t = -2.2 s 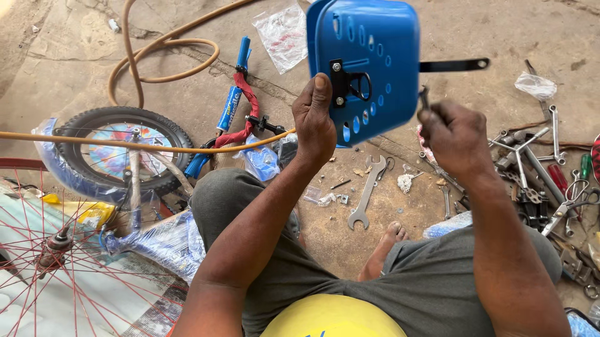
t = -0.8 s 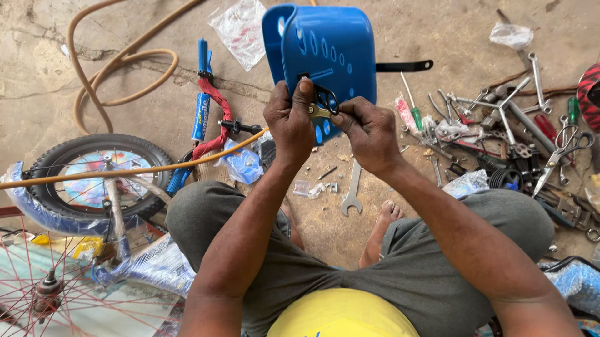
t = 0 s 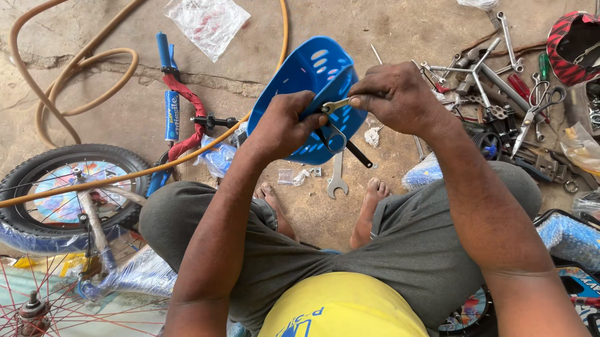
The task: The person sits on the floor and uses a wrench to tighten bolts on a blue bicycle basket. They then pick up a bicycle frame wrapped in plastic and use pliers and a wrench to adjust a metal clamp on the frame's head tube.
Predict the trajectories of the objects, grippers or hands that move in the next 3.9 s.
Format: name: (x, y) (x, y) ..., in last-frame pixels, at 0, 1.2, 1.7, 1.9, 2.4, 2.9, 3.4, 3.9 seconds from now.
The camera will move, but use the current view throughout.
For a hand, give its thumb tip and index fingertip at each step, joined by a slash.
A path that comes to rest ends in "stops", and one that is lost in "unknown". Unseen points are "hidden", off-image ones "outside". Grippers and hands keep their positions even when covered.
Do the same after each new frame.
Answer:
blue plastic bicycle basket: (311, 98) (366, 130) (382, 150) stops
plastic-wrapped bicycle frame: (131, 273) (131, 273) (131, 273) (131, 273) (168, 270) (158, 272) (123, 272) (45, 300)
left hand: (326, 121)/(316, 115) (388, 138)/(383, 129) (211, 142)/(193, 124) (109, 249)/(103, 266) (195, 262)/(199, 262) (188, 259)/(188, 260) (153, 239)/(169, 235) (50, 292)/(72, 249)
right hand: (350, 105)/(350, 97) (433, 101)/(437, 95) (259, 55)/(263, 60) (170, 169)/(171, 170) (228, 279)/(219, 269) (266, 271)/(247, 252) (253, 273)/(234, 243) (192, 193)/(169, 168)

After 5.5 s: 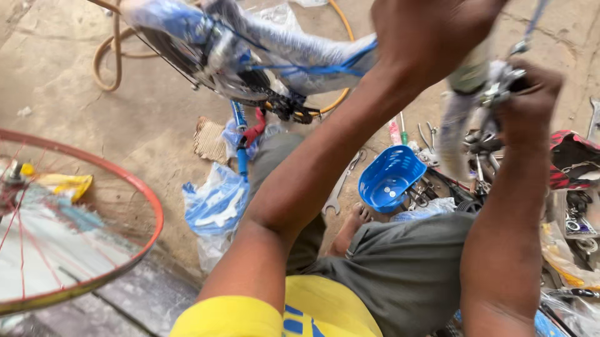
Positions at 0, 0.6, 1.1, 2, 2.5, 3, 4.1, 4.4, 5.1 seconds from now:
blue plastic bicycle basket: (391, 178) (391, 178) (391, 178) (391, 178) (391, 178) (370, 183) (350, 175) stops
plastic-wrapped bicycle frame: (314, 58) (300, 71) (375, 92) (394, 90) (392, 103) (427, 68) outside (417, 35) (413, 59)
metal pliers: (429, 140) (429, 140) (429, 140) (429, 140) (429, 140) (429, 140) (461, 127) (398, 159) (370, 190)
crumpled clear plastic bag: hidden hidden hidden hidden hidden hidden (417, 151) (387, 211) (353, 239)
right hand: (488, 79)/(489, 72) (429, 122)/(423, 124) (430, 179)/(428, 174) (381, 117)/(394, 110) (457, 150)/(457, 155) (398, 156)/(406, 161) (441, 126)/(444, 132) (394, 178)/(402, 165) (353, 208)/(354, 191)

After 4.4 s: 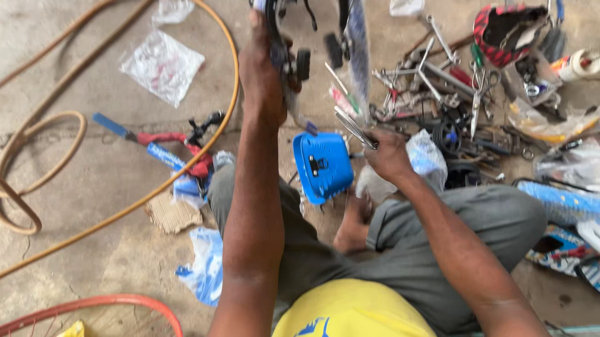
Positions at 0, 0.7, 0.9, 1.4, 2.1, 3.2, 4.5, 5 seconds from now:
plastic-wrapped bicycle frame: (309, 19) (319, 44) (308, 37) (282, 39) (287, 42) (359, 42) (285, 26) (271, 20)
metal pliers: (356, 128) (350, 178) (334, 171) (335, 157) (329, 147) (346, 166) (321, 166) (314, 146)
crumpled clear plastic bag: (375, 183) (362, 234) (375, 221) (381, 195) (387, 178) (389, 230) (355, 223) (362, 184)
left hand: (251, 19)/(286, 44) (257, 24)/(288, 43) (245, 25)/(280, 44) (209, 32)/(254, 46) (225, 35)/(264, 48) (319, 33)/(329, 50) (260, 26)/(261, 36) (245, 28)/(252, 40)
right hand: (363, 149)/(363, 133) (345, 207)/(336, 186) (349, 202)/(329, 175) (360, 187)/(333, 168) (355, 169)/(336, 149) (355, 181)/(339, 174) (323, 187)/(308, 167) (323, 171)/(301, 150)

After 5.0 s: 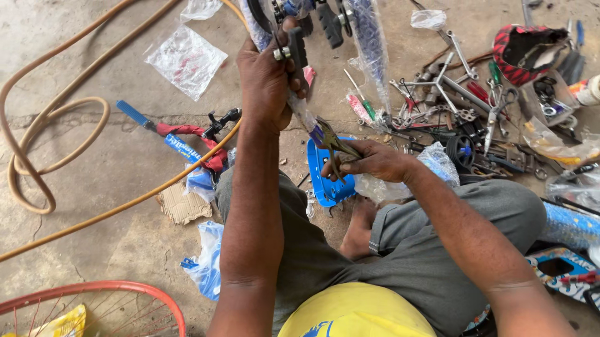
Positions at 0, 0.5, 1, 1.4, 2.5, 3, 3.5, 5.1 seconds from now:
plastic-wrapped bicycle frame: (309, 19) (271, 23) (286, 22) (286, 19) (349, 25) (365, 33) (372, 41) (373, 34)
metal pliers: (334, 147) (316, 139) (319, 147) (322, 144) (344, 168) (336, 161) (370, 164) hidden
crumpled clear plastic bag: (380, 187) (372, 174) (366, 176) (366, 180) (373, 228) (345, 240) (382, 215) hidden
left hand: (285, 24)/(288, 37) (247, 38)/(254, 44) (257, 35)/(263, 45) (253, 32)/(262, 37) (336, 28)/(332, 34) (350, 32)/(342, 35) (355, 48)/(351, 45) (339, 106)/(344, 98)
right hand: (342, 171)/(320, 150) (327, 164)/(306, 146) (323, 165)/(311, 157) (325, 183)/(319, 168) (346, 194)/(323, 180) (331, 183)/(316, 183) (371, 162)/(357, 165) outside

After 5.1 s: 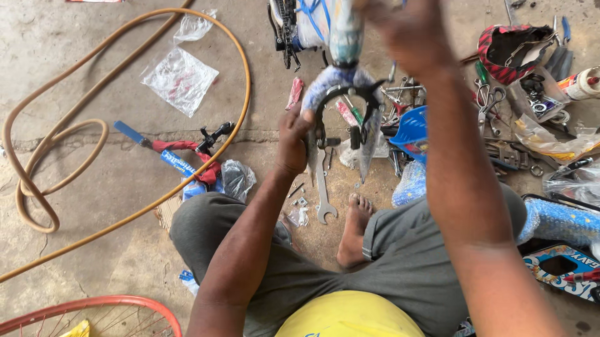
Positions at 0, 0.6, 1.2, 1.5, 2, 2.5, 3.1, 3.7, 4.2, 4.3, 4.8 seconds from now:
plastic-wrapped bicycle frame: (339, 47) (302, 131) (323, 139) (324, 137) (319, 128) (320, 123) (318, 122) (329, 118) (315, 118) (315, 114) (310, 112)
large flat double-ended wrench: (322, 185) (322, 185) (322, 185) (318, 186) (313, 186) (346, 205) (315, 143) (359, 168) (313, 186) (309, 187) (293, 157)
black headset locknut: hidden (301, 137) (331, 142) (335, 146) (335, 153) (336, 150) (334, 150) (354, 140) (328, 145) (332, 145) (326, 143)
left hand: (316, 116)/(322, 108) (318, 171)/(316, 162) (339, 174)/(327, 168) (340, 176)/(326, 167) (341, 177)/(325, 172) (342, 177)/(328, 172) (338, 177)/(324, 173) (352, 173)/(341, 165) (330, 174)/(322, 169) (328, 169)/(320, 166) (307, 193)/(301, 194)
right hand: (356, 2)/outside (293, 165)/(301, 128) (356, 188)/(357, 184) (317, 208)/(323, 192) (316, 209)/(322, 197) (376, 264)/(363, 252) (339, 181)/(334, 186) (367, 191)/(368, 184) (322, 190)/(321, 185) (316, 187)/(315, 182) (292, 169)/(294, 163)

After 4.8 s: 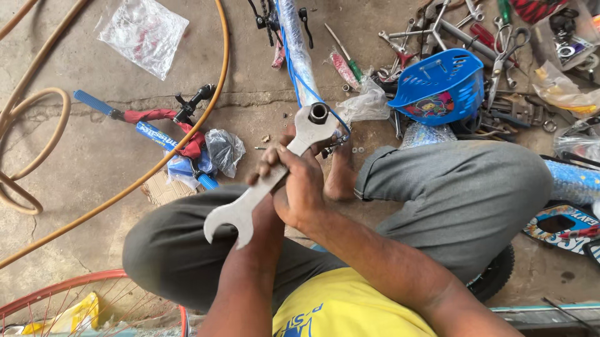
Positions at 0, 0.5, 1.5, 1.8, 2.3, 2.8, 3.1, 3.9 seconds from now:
plastic-wrapped bicycle frame: (300, 66) (296, 91) (306, 82) (302, 66) (302, 69) (301, 72) (305, 73) (301, 66)
large flat double-ended wrench: (270, 178) (331, 150) (373, 95) (373, 99) (373, 110) (372, 127) stops
black headset locknut: (319, 112) (305, 125) (322, 117) (316, 108) (315, 115) (316, 115) hidden hidden
left hand: (300, 159)/(295, 160) (320, 152)/(309, 148) (336, 141)/(320, 133) (338, 140)/(322, 124) (338, 142)/(319, 132) (301, 133)/(299, 118) (322, 118)/(322, 81) (330, 119)/(322, 92)
right hand: (281, 145)/(283, 137) (315, 171)/(307, 171) (363, 72)/(374, 60) (306, 122)/(321, 98) (328, 123)/(320, 110) (330, 121)/(312, 119) (345, 54)/(337, 39) (338, 75)/(329, 61)

